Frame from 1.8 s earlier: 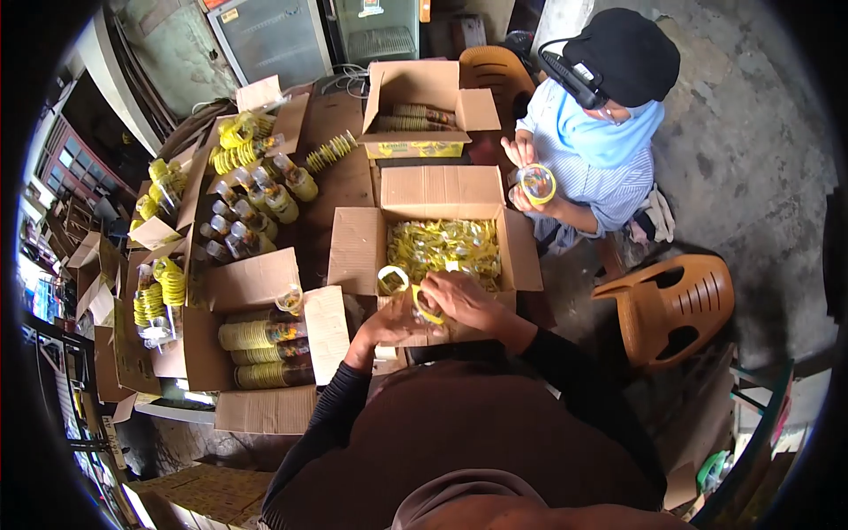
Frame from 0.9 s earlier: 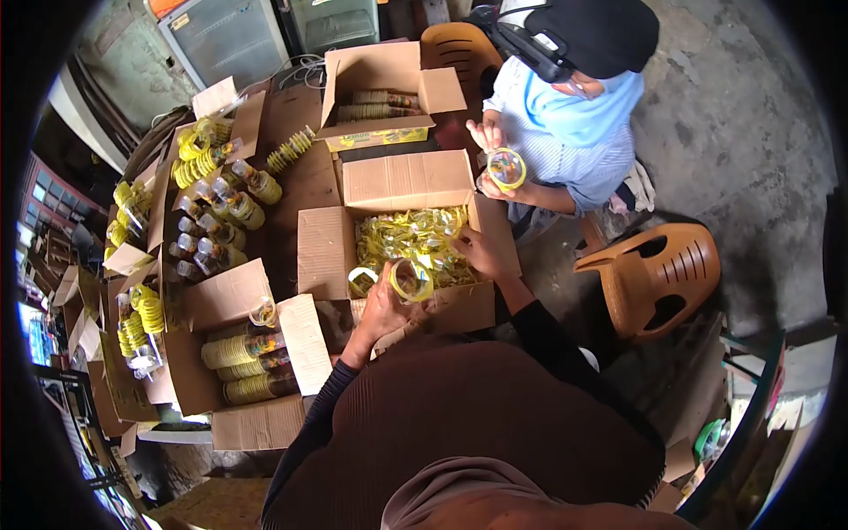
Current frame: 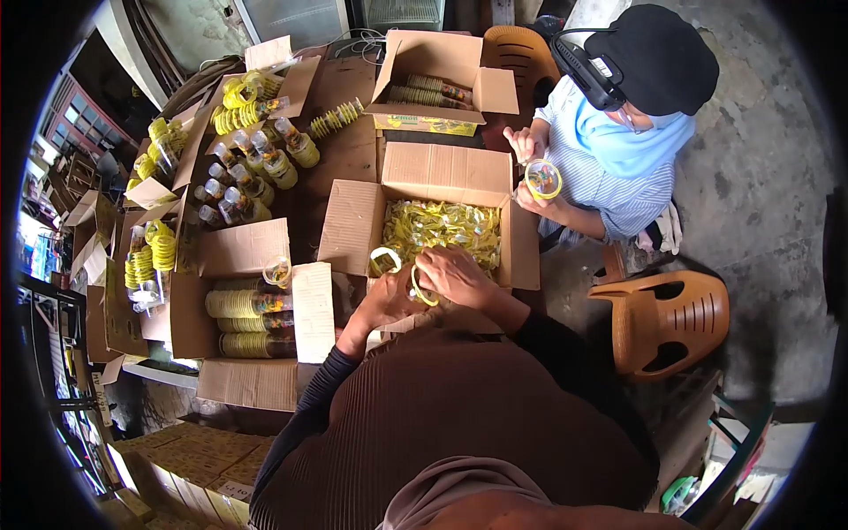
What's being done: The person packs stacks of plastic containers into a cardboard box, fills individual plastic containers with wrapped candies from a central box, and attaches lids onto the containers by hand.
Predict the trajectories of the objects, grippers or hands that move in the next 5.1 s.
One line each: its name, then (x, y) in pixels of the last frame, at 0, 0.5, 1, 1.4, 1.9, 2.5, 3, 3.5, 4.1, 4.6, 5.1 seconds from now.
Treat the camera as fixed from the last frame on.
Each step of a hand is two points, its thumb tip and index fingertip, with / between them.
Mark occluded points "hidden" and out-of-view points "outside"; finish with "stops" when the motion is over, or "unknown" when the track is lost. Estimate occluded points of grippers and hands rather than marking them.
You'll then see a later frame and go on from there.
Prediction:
clear plastic cup with yellow rim: (421, 285) (428, 292) (424, 288) (424, 299) (414, 311) (446, 307) (464, 297) (460, 299) (442, 311) (425, 310) (427, 293)
left hand: (425, 304)/(416, 262) (429, 305)/(415, 278) (425, 303)/(402, 264) (436, 316)/(408, 275) (421, 327)/(406, 303) (443, 321)/(437, 301) (466, 316)/(456, 289) (464, 318)/(462, 288) (441, 328)/(441, 313) (436, 329)/(423, 286) (428, 311)/(419, 265)
right hand: (420, 272)/(428, 263) (433, 268)/(438, 268) (475, 259)/(473, 243) (421, 291)/(428, 277) (411, 295)/(418, 291) (451, 290)/(449, 288) (476, 278)/(480, 271) (463, 281)/(464, 275) (441, 294)/(443, 284) (474, 247)/(476, 244) (485, 250)/(485, 240)

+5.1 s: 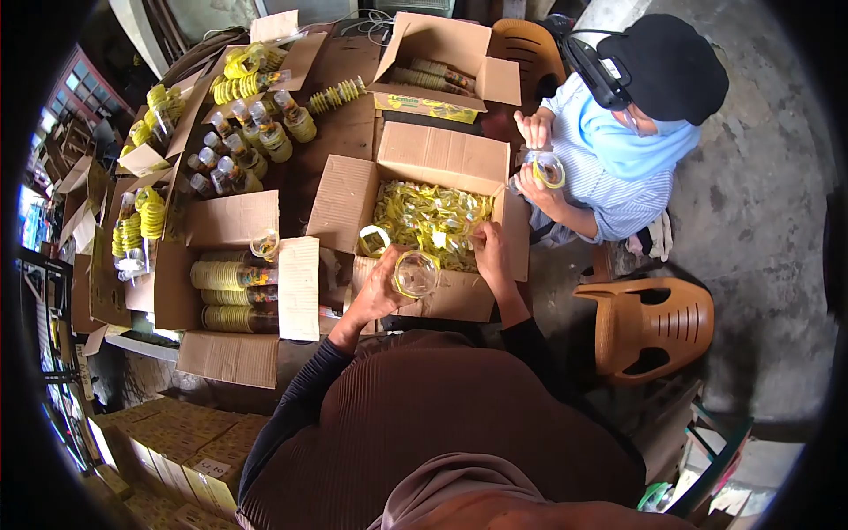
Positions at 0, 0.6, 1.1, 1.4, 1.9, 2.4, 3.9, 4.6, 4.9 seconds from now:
clear plastic cup with yellow rim: (416, 274) (423, 263) (411, 261) (414, 269) (413, 279) (426, 285) (414, 258) (418, 241) (414, 242)
small knife: hidden hidden hidden hidden hidden (486, 328) (451, 271) (449, 238) (447, 247)
left hand: (416, 293)/(410, 245) (435, 282)/(420, 240) (418, 276)/(412, 248) (415, 286)/(416, 277) (415, 296)/(417, 287) (423, 296)/(421, 287) (422, 272)/(422, 260) (424, 261)/(425, 254) (420, 255)/(415, 248)
right hand: (477, 236)/(478, 226) (480, 245)/(479, 235) (524, 259)/(527, 255) (499, 298)/(505, 299) (488, 308)/(498, 313) (490, 318)/(501, 321) (458, 274)/(460, 265) (457, 249)/(458, 242) (459, 255)/(460, 247)

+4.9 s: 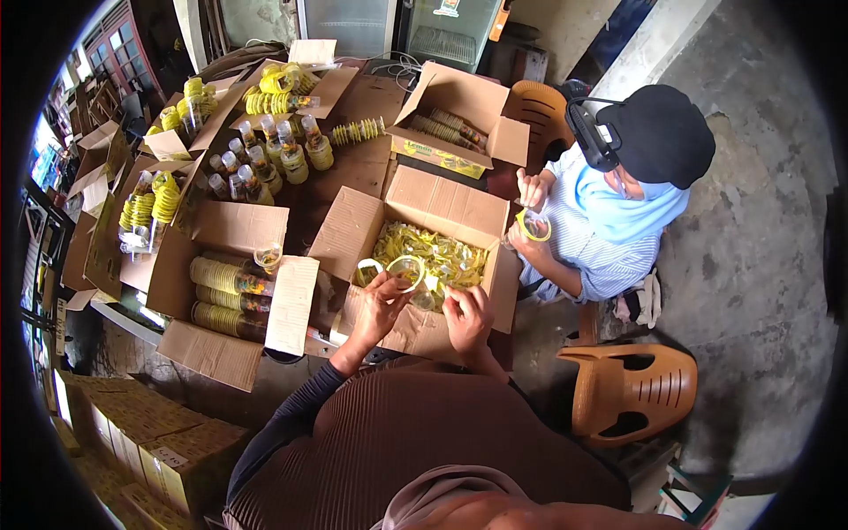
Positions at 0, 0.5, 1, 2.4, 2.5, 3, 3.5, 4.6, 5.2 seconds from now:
clear plastic cup with yellow rim: (408, 277) (410, 284) (406, 283) (402, 287) (399, 286) (400, 298) (386, 288) (410, 292) (412, 294)
small knife: (437, 286) (435, 283) (427, 281) (434, 285) (434, 287) (425, 289) (415, 313) (434, 298) (438, 294)
left hand: (411, 290)/(408, 283) (413, 300)/(412, 289) (406, 303)/(408, 292) (399, 301)/(398, 264) (396, 299)/(395, 262) (400, 313)/(404, 272) (400, 305)/(394, 264) (420, 309)/(411, 266) (424, 312)/(413, 271)
right hand: (447, 295)/(449, 288) (443, 292)/(446, 286) (435, 291)/(438, 286) (445, 291)/(444, 285) (447, 296)/(446, 290) (436, 297)/(437, 291) (428, 318)/(430, 318) (447, 317)/(448, 310) (448, 307)/(450, 300)

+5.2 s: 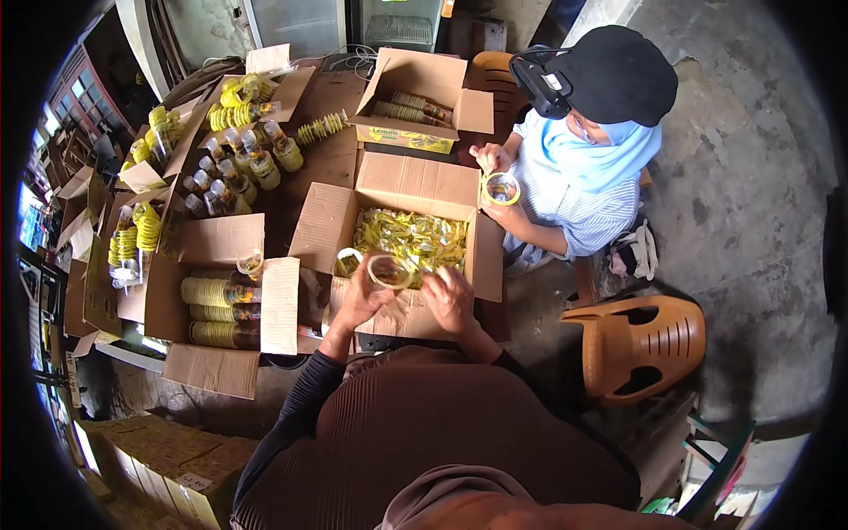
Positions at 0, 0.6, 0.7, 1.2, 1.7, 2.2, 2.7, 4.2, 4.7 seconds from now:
clear plastic cup with yellow rim: (388, 274) (376, 281) (379, 282) (381, 283) (373, 278) (381, 286) (397, 295) (430, 305) (431, 289)
small knife: (416, 270) (408, 287) (412, 287) (410, 291) (491, 321) hidden hidden hidden hidden
left hand: (403, 291)/(387, 252) (389, 297)/(381, 256) (391, 300)/(383, 258) (392, 302)/(387, 262) (388, 301)/(378, 256) (392, 306)/(382, 255) (400, 309)/(394, 266) (419, 285)/(419, 269) (445, 297)/(412, 269)
right hand: (428, 282)/(429, 275) (419, 298)/(418, 290) (423, 297)/(423, 290) (424, 301)/(425, 297) (484, 325)/(489, 324) (477, 316)/(485, 312) (421, 301)/(427, 294) (467, 265)/(460, 256) (454, 289)/(453, 281)

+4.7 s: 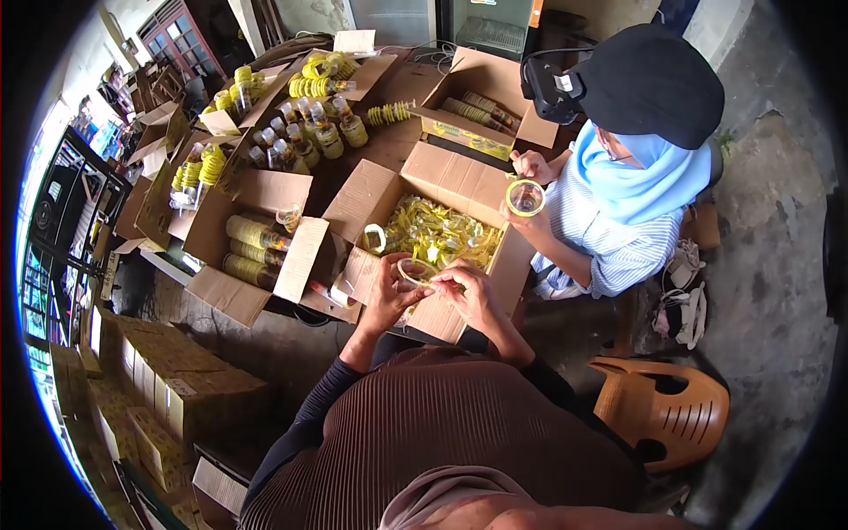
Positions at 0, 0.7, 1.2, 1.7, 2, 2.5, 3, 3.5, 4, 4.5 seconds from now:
clear plastic cup with yellow rim: (416, 276) (405, 263) (419, 275) (385, 280) (363, 266) (329, 256) (292, 245) (278, 223) (292, 215) (293, 225)
left hand: (427, 287)/(407, 253) (420, 271)/(397, 239) (431, 278)/(409, 254) (395, 279)/(374, 259) (372, 263)/(348, 247) (337, 251)/(315, 238) (297, 237)/(285, 225) (280, 219)/(274, 206) (293, 213)/(290, 197) (295, 224)/(295, 206)
right hand: (438, 282)/(438, 273) (452, 263)/(455, 257) (433, 290)/(440, 285) (460, 275)/(455, 268) (461, 276)/(465, 252) (440, 304)/(474, 254) (400, 284)/(433, 233) (372, 277)/(407, 233) (371, 284)/(410, 251) (363, 298)/(380, 276)

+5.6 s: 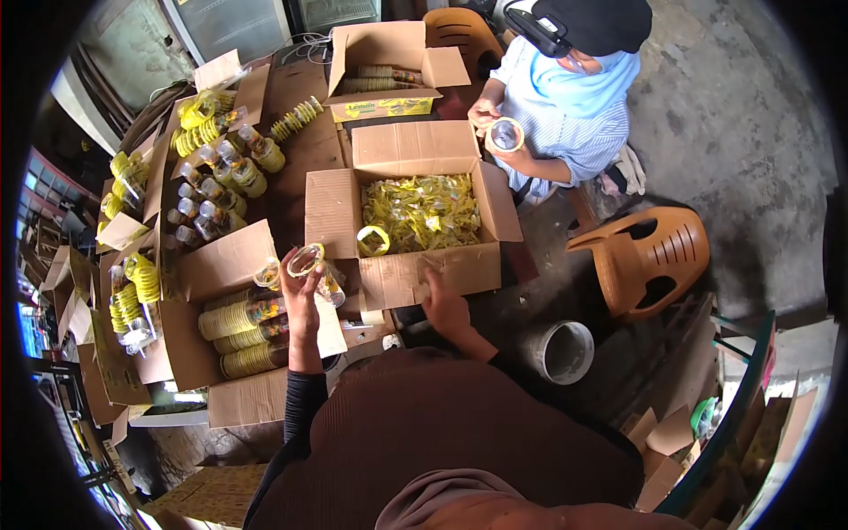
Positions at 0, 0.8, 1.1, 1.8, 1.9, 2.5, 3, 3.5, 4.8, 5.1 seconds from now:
clear plastic cup with yellow rim: (311, 266) (287, 290) (266, 317) (319, 276) (331, 274) (306, 267) (226, 275) (250, 261) (259, 272) (268, 270)
left hand: (319, 265)/(296, 245) (294, 287)/(272, 271) (274, 311)/(253, 299) (324, 278)/(305, 255) (337, 276)/(317, 252) (309, 275)/(293, 251) (232, 270)/(208, 263) (261, 258)/(236, 249) (274, 273)/(246, 255) (280, 272)/(256, 252)
right hand: (426, 295)/(432, 265) (352, 339)/(354, 340) (330, 158)/(326, 161) (378, 289)/(376, 278) (391, 271)/(393, 244) (294, 316)/(264, 295) (442, 273)/(439, 256) (445, 287)/(442, 272) (439, 262)/(464, 220) (445, 254)/(489, 209)

